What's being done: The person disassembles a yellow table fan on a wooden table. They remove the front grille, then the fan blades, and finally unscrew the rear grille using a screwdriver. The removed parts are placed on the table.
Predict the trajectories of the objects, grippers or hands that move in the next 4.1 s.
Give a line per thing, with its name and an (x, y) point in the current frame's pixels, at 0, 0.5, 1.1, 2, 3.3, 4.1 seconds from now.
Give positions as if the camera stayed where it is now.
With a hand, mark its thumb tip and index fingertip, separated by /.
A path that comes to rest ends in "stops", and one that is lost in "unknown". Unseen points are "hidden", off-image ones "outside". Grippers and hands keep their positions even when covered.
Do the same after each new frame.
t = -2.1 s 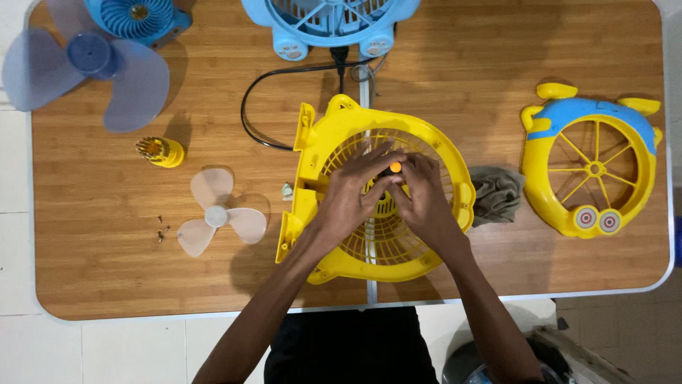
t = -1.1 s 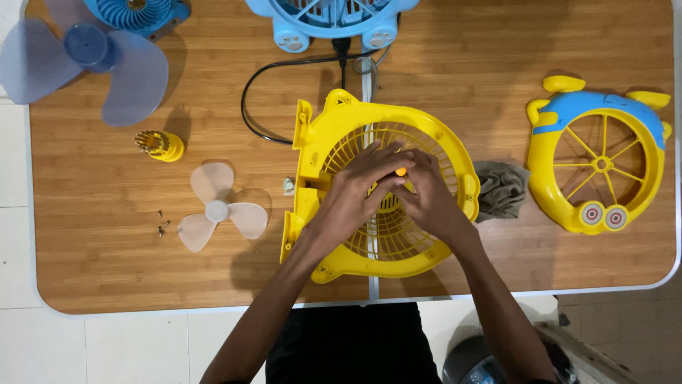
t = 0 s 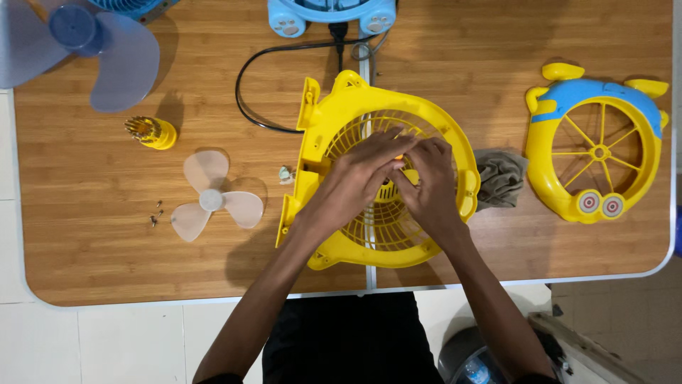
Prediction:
left hand: (398, 166)/(411, 141) (403, 173)/(397, 148) (401, 171)/(405, 147) (397, 169)/(399, 149) (393, 175)/(397, 147) (397, 172)/(393, 148)
right hand: (391, 171)/(397, 147) (386, 179)/(397, 150) (390, 176)/(394, 156) (387, 175)/(403, 126) (383, 176)/(414, 123) (384, 180)/(407, 125)

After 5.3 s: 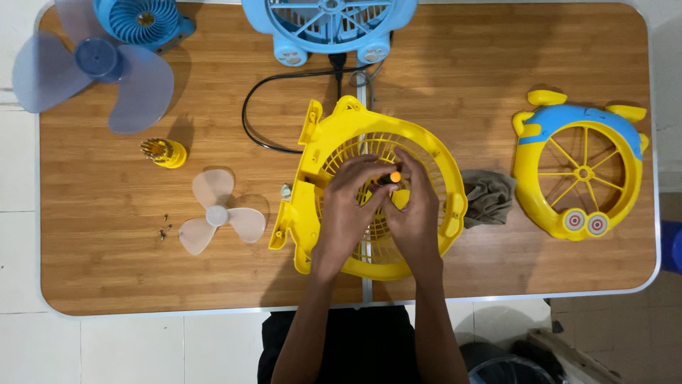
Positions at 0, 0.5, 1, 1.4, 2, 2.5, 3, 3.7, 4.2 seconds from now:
black and orange screwdriver: (390, 179) (390, 182) (383, 180) (384, 182) (382, 176) (386, 179) (388, 179) (395, 182) (384, 203)
left hand: (393, 187)/(391, 166) (385, 192)/(398, 163) (390, 195)/(381, 161) (394, 193)/(381, 169) (391, 185)/(378, 164) (399, 187)/(389, 165) (400, 189)/(389, 165) (373, 175)/(375, 145) (383, 205)/(383, 185)
right hand: (384, 191)/(399, 150) (380, 189)/(399, 150) (385, 191)/(403, 157) (383, 191)/(400, 153) (384, 189)/(397, 149) (383, 193)/(396, 148) (383, 190)/(399, 142) (387, 190)/(395, 166) (378, 212)/(382, 191)

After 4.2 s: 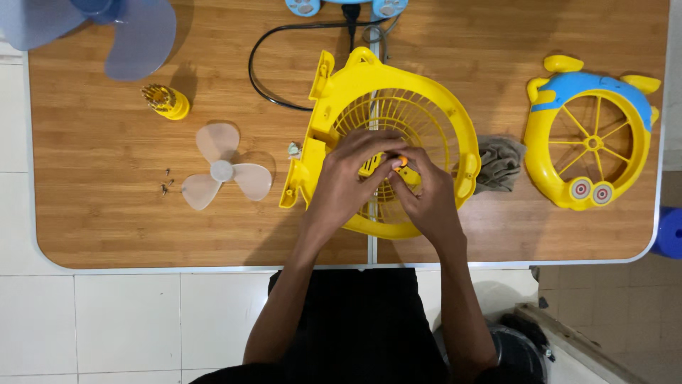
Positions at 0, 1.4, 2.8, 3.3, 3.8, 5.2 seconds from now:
black and orange screwdriver: (399, 163) (391, 170) (395, 176) (394, 179) (394, 181) (382, 177)
left hand: (398, 164)/(399, 143) (389, 182)/(404, 150) (395, 189)/(403, 163) (389, 190)/(401, 166) (390, 192)/(399, 166) (383, 190)/(389, 168)

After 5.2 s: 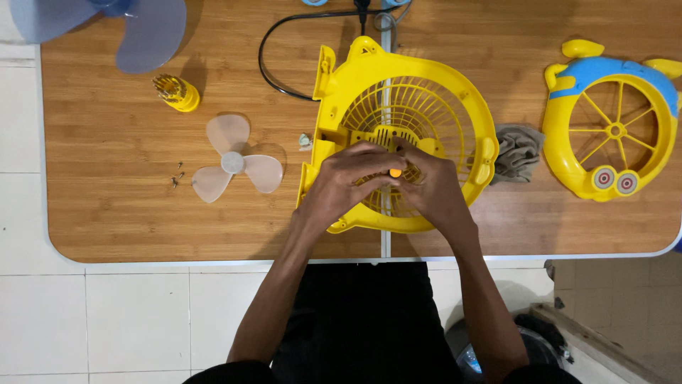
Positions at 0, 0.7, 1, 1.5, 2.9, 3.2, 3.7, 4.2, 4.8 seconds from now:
black and orange screwdriver: (392, 173) (402, 174) (399, 174) (397, 179) (403, 178) (405, 181) (406, 174) (409, 183) (409, 177)
left hand: (394, 185)/(400, 163) (405, 189)/(424, 164) (400, 188)/(414, 163) (409, 189)/(411, 164) (404, 189)/(418, 166) (407, 192)/(411, 167) (407, 191)/(409, 158) (403, 196)/(415, 171) (406, 188)/(429, 160)
right hand: (392, 178)/(395, 147) (398, 181)/(400, 162) (394, 180)/(397, 144) (399, 188)/(390, 156) (399, 183)/(394, 149) (402, 183)/(396, 156) (396, 179)/(396, 160) (398, 186)/(392, 161) (403, 183)/(394, 154)

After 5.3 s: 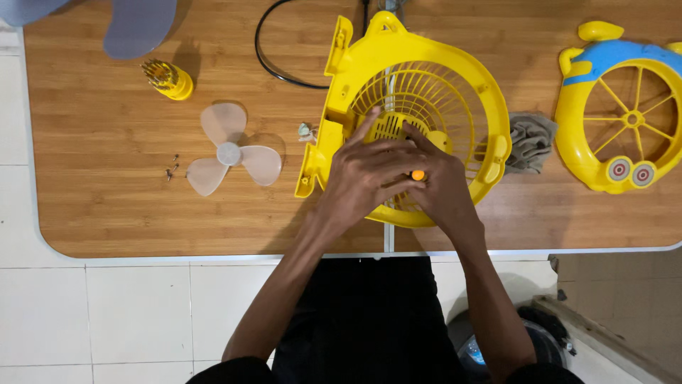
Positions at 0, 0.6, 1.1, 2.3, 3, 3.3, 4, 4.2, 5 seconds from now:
black and orange screwdriver: (413, 175) (417, 170) (411, 172) (419, 144) (408, 146) (415, 145) (418, 147) (413, 145) (409, 144)
left hand: (415, 182)/(424, 161) (416, 183)/(437, 157) (408, 182)/(413, 167) (388, 157)/(390, 109) (381, 156)/(390, 113) (392, 157)/(390, 113) (392, 160)/(392, 114) (393, 157)/(391, 113) (399, 160)/(392, 115)
right hand: (401, 175)/(395, 152) (404, 170)/(400, 137) (397, 174)/(396, 151) (406, 157)/(421, 134) (391, 164)/(405, 138) (392, 150)/(424, 136) (398, 153)/(411, 127) (392, 158)/(415, 134) (403, 149)/(416, 133)

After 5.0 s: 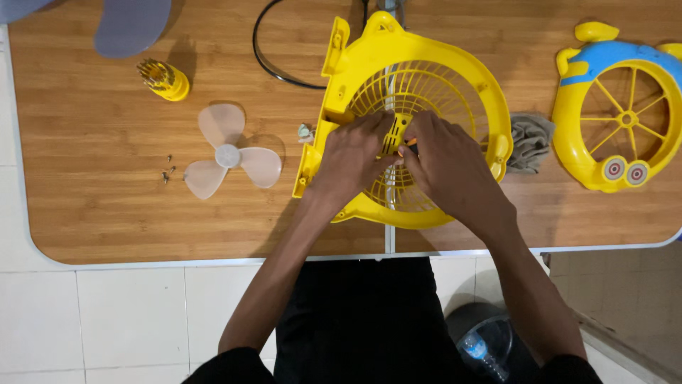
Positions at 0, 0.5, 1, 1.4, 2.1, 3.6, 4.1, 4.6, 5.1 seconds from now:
left hand: (397, 163)/(390, 117) (398, 160)/(390, 115) (400, 160)/(390, 117) (397, 158)/(390, 117) (405, 165)/(404, 139) (403, 162)/(403, 144) (400, 164)/(408, 143) (400, 171)/(400, 147) (402, 168)/(402, 149)
right hand: (402, 152)/(415, 136) (393, 158)/(414, 141) (404, 159)/(412, 141) (396, 149)/(419, 138) (407, 153)/(420, 126) (404, 160)/(424, 144) (417, 158)/(421, 134) (399, 165)/(411, 145) (411, 169)/(414, 142)

